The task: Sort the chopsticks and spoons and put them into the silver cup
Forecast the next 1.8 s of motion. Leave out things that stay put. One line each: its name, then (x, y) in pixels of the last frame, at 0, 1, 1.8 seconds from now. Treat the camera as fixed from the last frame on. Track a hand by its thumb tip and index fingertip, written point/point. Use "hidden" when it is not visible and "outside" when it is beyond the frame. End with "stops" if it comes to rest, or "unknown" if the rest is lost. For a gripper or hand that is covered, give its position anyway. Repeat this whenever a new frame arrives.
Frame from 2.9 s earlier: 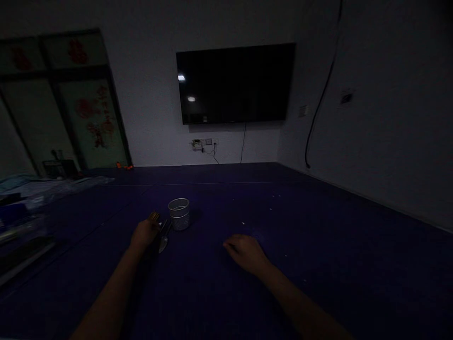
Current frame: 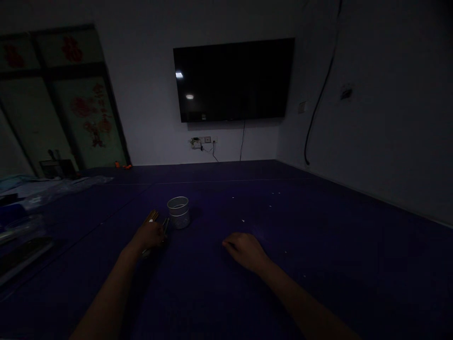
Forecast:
left hand: (164, 237)/(160, 241) (158, 230)/(155, 233) (154, 221)/(150, 223)

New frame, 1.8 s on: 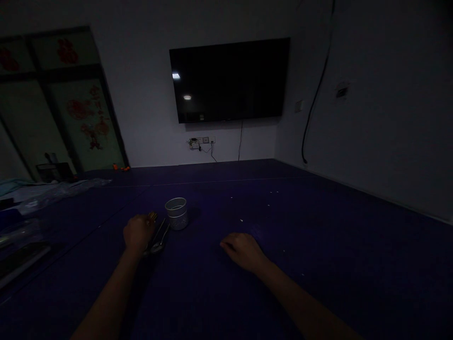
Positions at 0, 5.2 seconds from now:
bundle of wooden chopsticks: (147, 226) (216, 245)
left hand: (153, 223)/(150, 224) (223, 232)/(221, 235)
right hand: (222, 244)/(220, 248) (219, 234)/(218, 227)

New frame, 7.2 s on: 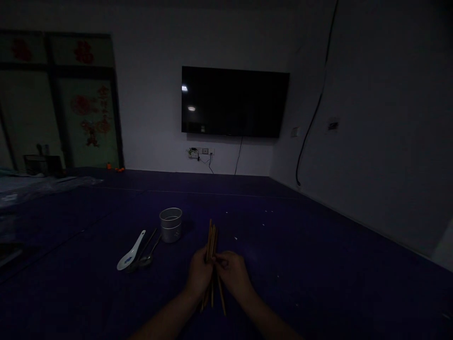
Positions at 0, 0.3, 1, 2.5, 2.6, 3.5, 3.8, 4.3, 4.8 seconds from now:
left hand: (214, 260)/(218, 249) (211, 260)/(212, 241) (209, 262)/(218, 255) (207, 257)/(207, 257) (207, 257)/(207, 258) (207, 252)/(207, 249) stops
right hand: (214, 261)/(208, 264) (216, 264)/(209, 264) (217, 265)/(210, 269) (214, 266)/(206, 264) (215, 266)/(206, 266) (213, 269)/(203, 260) (213, 267)/(203, 254) (211, 265)/(207, 250) (210, 262)/(208, 248)

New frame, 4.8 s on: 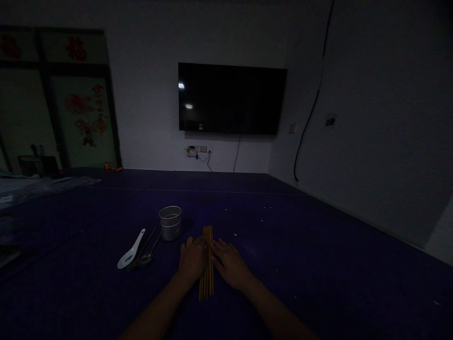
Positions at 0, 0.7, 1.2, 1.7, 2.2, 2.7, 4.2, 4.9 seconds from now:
right hand: (211, 259)/(208, 245) (211, 261)/(207, 246) (211, 262)/(205, 250) (210, 261)/(205, 247) (210, 260)/(205, 248) (210, 263)/(204, 251) (209, 265)/(201, 259) (210, 263)/(202, 260)

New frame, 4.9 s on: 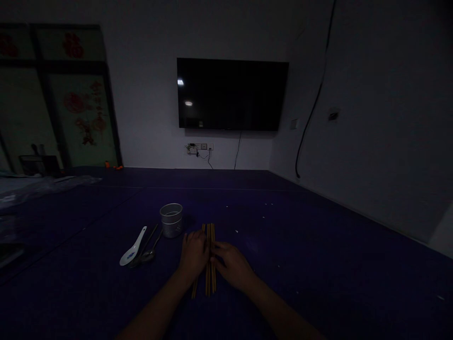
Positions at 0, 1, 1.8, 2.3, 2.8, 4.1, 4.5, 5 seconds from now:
left hand: (205, 244)/(208, 241) (212, 254)/(211, 253) (212, 252)/(212, 244) (210, 252)/(211, 249) (208, 249)/(206, 248) (204, 244)/(201, 238) stops
right hand: (212, 260)/(204, 256) (217, 256)/(207, 256) (217, 257)/(207, 257) (217, 257)/(207, 257) (216, 256)/(207, 257) (212, 262)/(203, 247) stops

